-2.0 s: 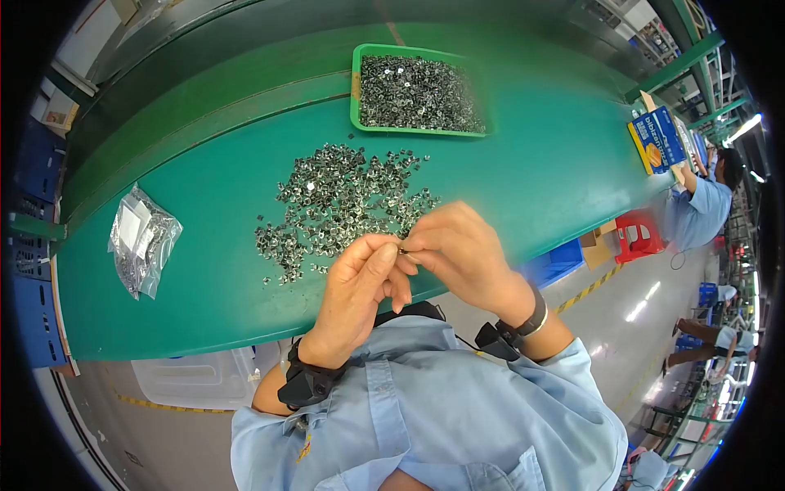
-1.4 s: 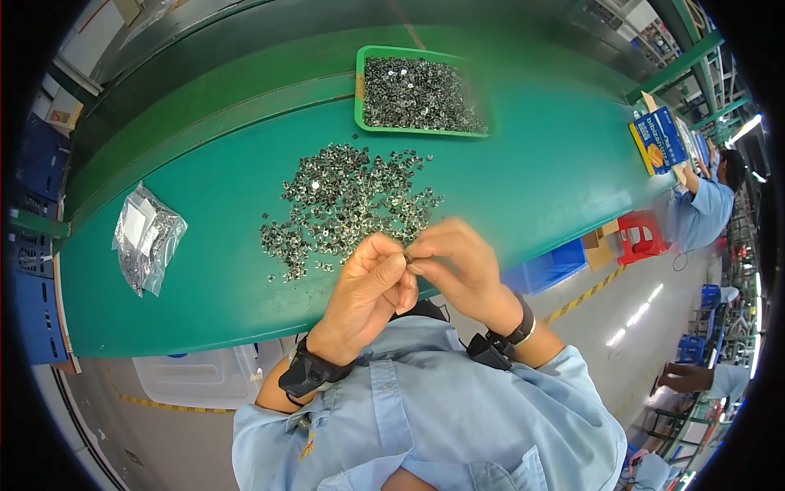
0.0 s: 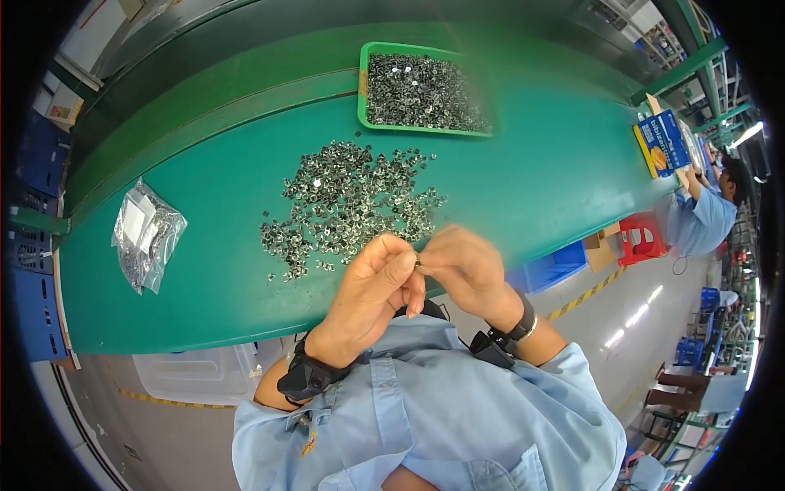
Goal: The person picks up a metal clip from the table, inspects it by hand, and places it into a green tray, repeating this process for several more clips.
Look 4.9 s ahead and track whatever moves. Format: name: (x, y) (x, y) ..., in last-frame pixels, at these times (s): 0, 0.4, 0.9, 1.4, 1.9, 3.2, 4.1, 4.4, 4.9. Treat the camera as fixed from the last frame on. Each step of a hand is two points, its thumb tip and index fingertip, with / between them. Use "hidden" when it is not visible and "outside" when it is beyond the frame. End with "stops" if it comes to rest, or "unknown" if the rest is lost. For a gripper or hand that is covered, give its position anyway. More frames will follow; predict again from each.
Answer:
small metal clip: (418, 263) (422, 264) (460, 104) hidden hidden hidden hidden hidden hidden
small metal clip: (433, 156) (433, 156) (433, 156) (433, 156) (434, 150) (416, 262) (430, 270) (428, 272) (424, 265)
left hand: (405, 249)/(411, 259) (407, 248)/(415, 261) (396, 242)/(409, 241) (402, 252)/(414, 250) unknown

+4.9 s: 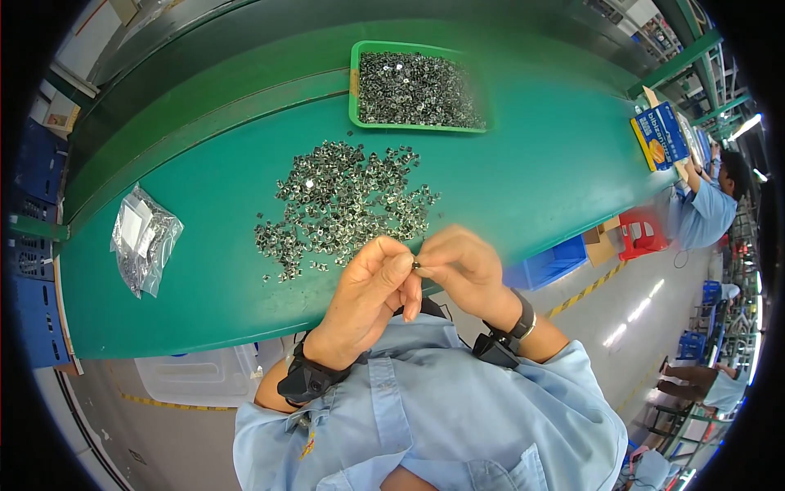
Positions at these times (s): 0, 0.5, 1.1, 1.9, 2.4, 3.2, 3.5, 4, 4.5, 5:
small metal clip: (416, 156) (416, 156) (417, 159) (395, 248) (397, 249) (406, 266) (412, 264) (410, 268) (412, 267) (412, 255)
left hand: (401, 252)/(407, 261) (390, 242)/(404, 242) (396, 253)/(410, 251) (382, 244)/(404, 244) (379, 243)/(403, 245) (393, 262)/(401, 266) (400, 262)/(405, 265) (392, 262)/(403, 266) (397, 255)/(402, 263) (398, 245)/(407, 254)
right hand: (420, 270)/(424, 261) (444, 165)/(445, 160) (430, 161)/(426, 153) (408, 255)/(401, 240) (409, 255)/(408, 241) (415, 273)/(416, 260) (420, 269)/(419, 257) (418, 274)/(421, 264) (415, 272)/(419, 265) (415, 260)/(420, 255)

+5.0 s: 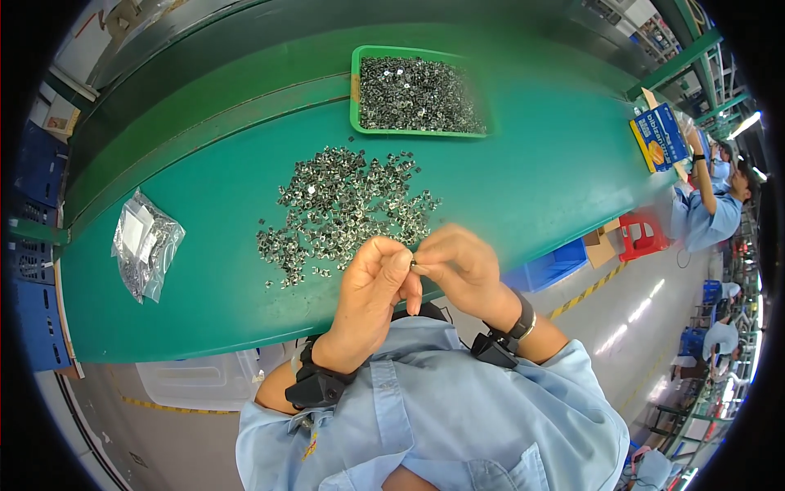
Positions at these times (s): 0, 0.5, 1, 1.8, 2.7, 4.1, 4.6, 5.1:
small metal clip: (438, 201) (438, 201) (438, 199) (383, 260) (393, 267) (414, 274) (412, 268) (408, 267)
left hand: (399, 252)/(408, 260) (390, 247)/(401, 243) (395, 253)/(405, 249) (376, 253)/(397, 257) (386, 264)/(398, 263) (395, 264)/(405, 272) (400, 256)/(403, 265) (396, 254)/(403, 265)
right hand: (416, 266)/(421, 261) (449, 104)/(450, 98) (450, 210)/(445, 197) (401, 272)/(393, 252) (411, 272)/(407, 260) (418, 280)/(424, 269) (415, 274)/(419, 268) (413, 271)/(419, 264)

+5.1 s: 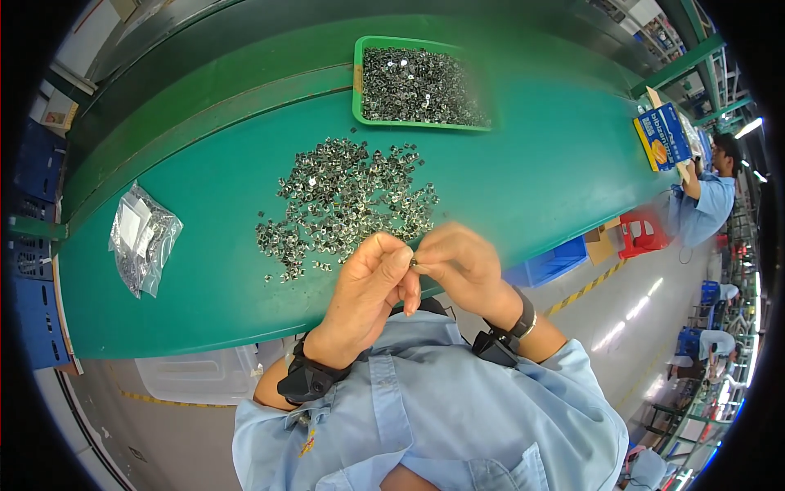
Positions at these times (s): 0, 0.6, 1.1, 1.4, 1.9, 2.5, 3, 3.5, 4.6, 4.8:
small metal clip: (413, 261) (417, 197) (408, 250) (411, 254) (409, 254) hidden hidden hidden hidden hidden
small metal clip: (449, 214) (449, 214) (449, 214) (449, 214) (449, 214) (449, 214) (445, 210) (404, 253) (421, 264) (431, 261)
left hand: (400, 248)/(407, 259) (378, 237)/(397, 232) (395, 254)/(406, 246) (399, 257)/(408, 253) (397, 258)/(406, 255) (381, 246)/(397, 236) (382, 253)/(396, 242) (396, 256)/(415, 249) (402, 258)/(410, 258) (409, 257)/(418, 259)
right hand: (417, 265)/(424, 259) (430, 198)/(433, 186) (420, 255)/(420, 243) (423, 260)/(423, 248) (422, 261)/(423, 251) (461, 93)/(464, 89) (454, 219)/(457, 208) (417, 262)/(412, 242) (423, 269)/(428, 257) (429, 265)/(434, 255)

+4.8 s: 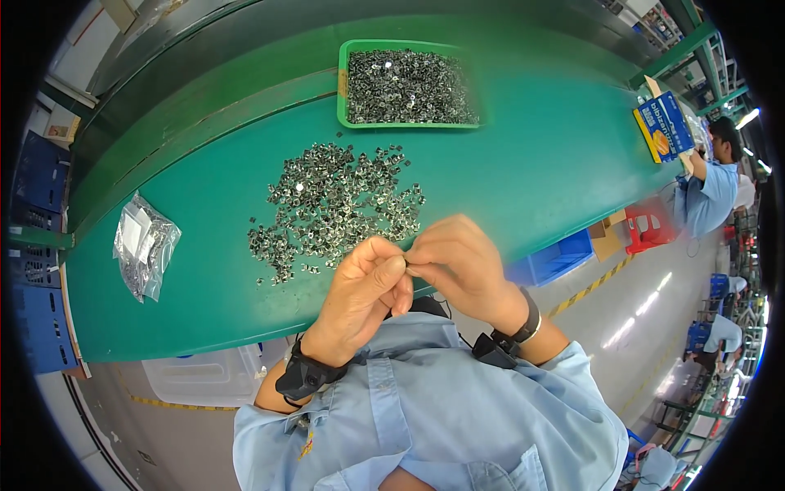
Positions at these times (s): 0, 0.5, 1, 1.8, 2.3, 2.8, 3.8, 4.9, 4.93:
left hand: (391, 259)/(401, 260) (394, 257)/(407, 263) (389, 256)/(397, 263) (387, 267)/(395, 259) (391, 262)/(398, 261) (391, 263)/(399, 262) (369, 252)/(387, 243) unknown
right hand: (414, 266)/(416, 256) (421, 271)/(425, 263) (410, 271)/(414, 264) (411, 268)/(410, 259) (415, 270)/(414, 262) (416, 270)/(414, 262) (429, 125)/(427, 121) (434, 166)/(428, 157) (432, 167)/(426, 157)

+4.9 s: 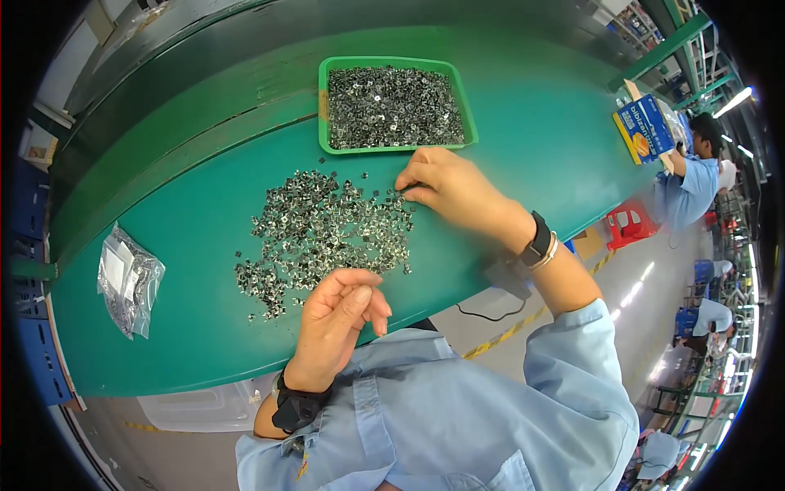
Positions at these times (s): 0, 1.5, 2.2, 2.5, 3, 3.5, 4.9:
small metal clip: (401, 191) (382, 294) (401, 295) (406, 297) (402, 303) (401, 296) hidden
right hand: (415, 190)/(408, 180) (395, 297)/(393, 288) (410, 298)/(412, 292) (413, 302)/(415, 293) (407, 309)/(410, 304) (411, 302)/(411, 295) (424, 215)/(426, 206)

